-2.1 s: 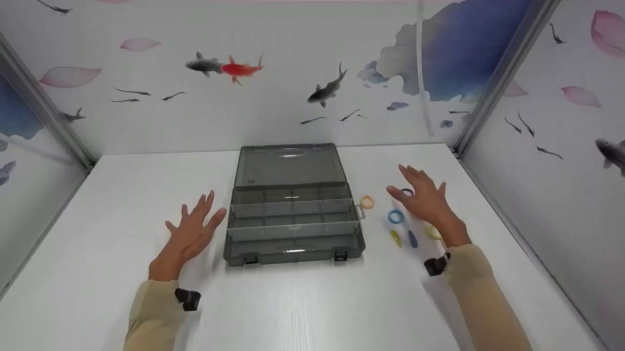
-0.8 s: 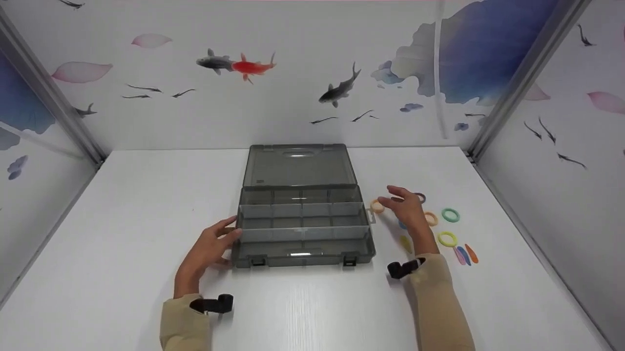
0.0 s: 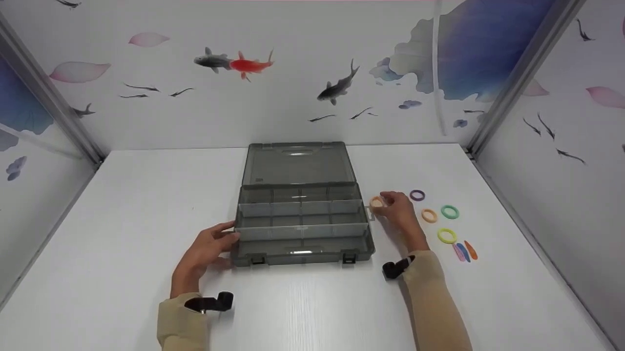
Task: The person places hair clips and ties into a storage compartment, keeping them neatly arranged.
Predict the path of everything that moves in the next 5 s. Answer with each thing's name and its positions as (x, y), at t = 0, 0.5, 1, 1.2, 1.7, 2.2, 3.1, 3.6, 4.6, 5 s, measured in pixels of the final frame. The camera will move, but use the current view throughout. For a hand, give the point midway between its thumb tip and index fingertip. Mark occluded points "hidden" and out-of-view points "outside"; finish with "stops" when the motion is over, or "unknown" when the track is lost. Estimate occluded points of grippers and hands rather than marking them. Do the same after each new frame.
light orange hair tie: (377, 203) (377, 202) (376, 203) (376, 203) (382, 189) (373, 177) (325, 173) (291, 168) (250, 189) (254, 206)
right hand: (382, 202) (382, 203) (380, 204) (380, 203) (384, 190) (375, 180) (328, 177) (295, 173) (256, 193) (254, 193)

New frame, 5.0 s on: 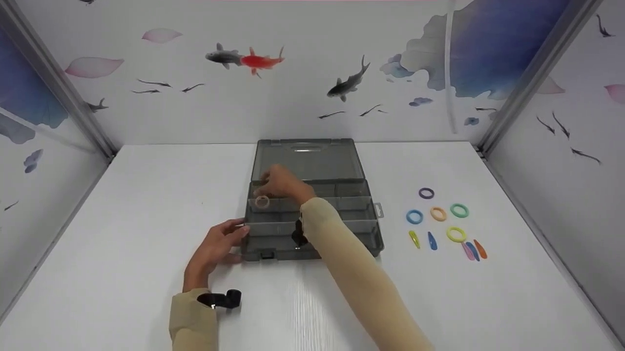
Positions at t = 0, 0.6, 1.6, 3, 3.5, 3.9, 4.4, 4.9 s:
blue hair tie: (414, 216) (414, 216) (414, 216) (414, 216) (416, 217) (413, 216) (411, 204) (396, 192)
right hand: (264, 189) (289, 175) (403, 186) (420, 216) (417, 218) (416, 218) (415, 207) (399, 196)

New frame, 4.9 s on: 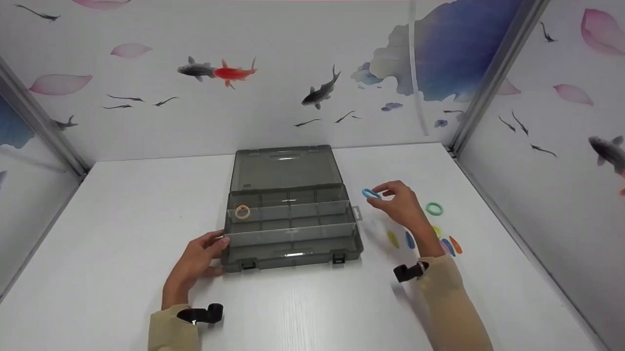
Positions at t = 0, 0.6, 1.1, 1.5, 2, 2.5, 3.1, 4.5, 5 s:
blue hair tie: (371, 194) (323, 174) (282, 176) (264, 190) (258, 198) (257, 208) stops
right hand: (375, 198) (328, 180) (288, 180) (271, 193) (266, 200) (263, 200) (271, 194) (375, 185) (415, 186)

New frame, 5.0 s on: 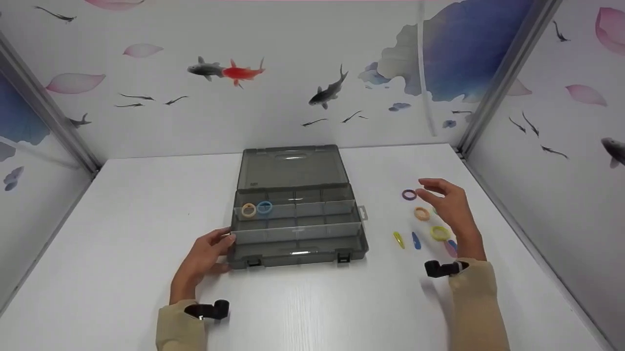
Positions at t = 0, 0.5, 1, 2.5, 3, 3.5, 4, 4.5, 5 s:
yellow hair tie: (439, 233) (439, 233) (439, 233) (433, 225) (424, 208) (401, 180) (363, 168) (333, 166) (305, 175)
right hand: (421, 187) (435, 204) (440, 225) (438, 227) (426, 210) (404, 183) (366, 172) (338, 170) (311, 177)

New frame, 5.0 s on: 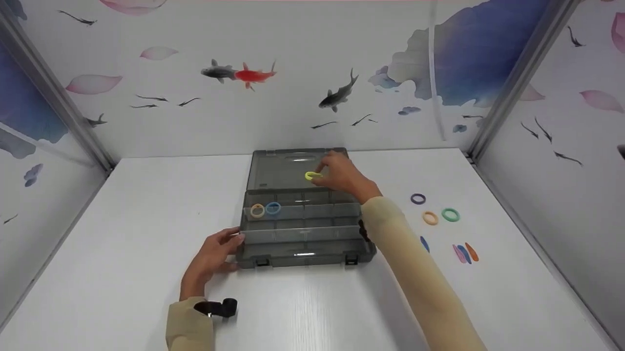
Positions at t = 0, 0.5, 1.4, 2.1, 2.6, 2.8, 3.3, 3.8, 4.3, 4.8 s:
yellow hair tie: (314, 176) (296, 191) (291, 206) stops
right hand: (320, 179) (303, 194) (296, 199) (313, 198) (352, 201) (369, 201) (423, 202) (455, 212) (455, 214) (452, 217)

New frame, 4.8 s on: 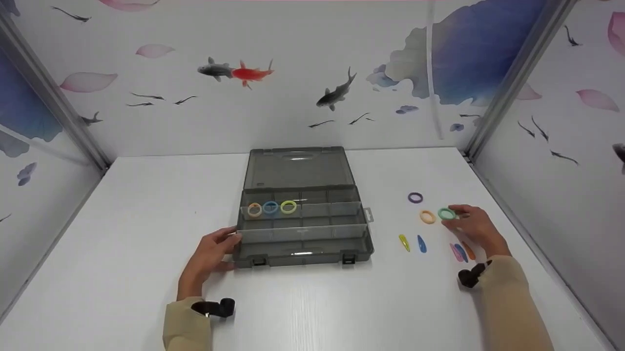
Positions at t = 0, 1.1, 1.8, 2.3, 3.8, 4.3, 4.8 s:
green hair tie: (447, 214) (443, 211) (419, 180) (379, 166) (308, 189) (306, 190) (304, 203)
right hand: (449, 216) (448, 211) (421, 183) (381, 170) (313, 193) stops

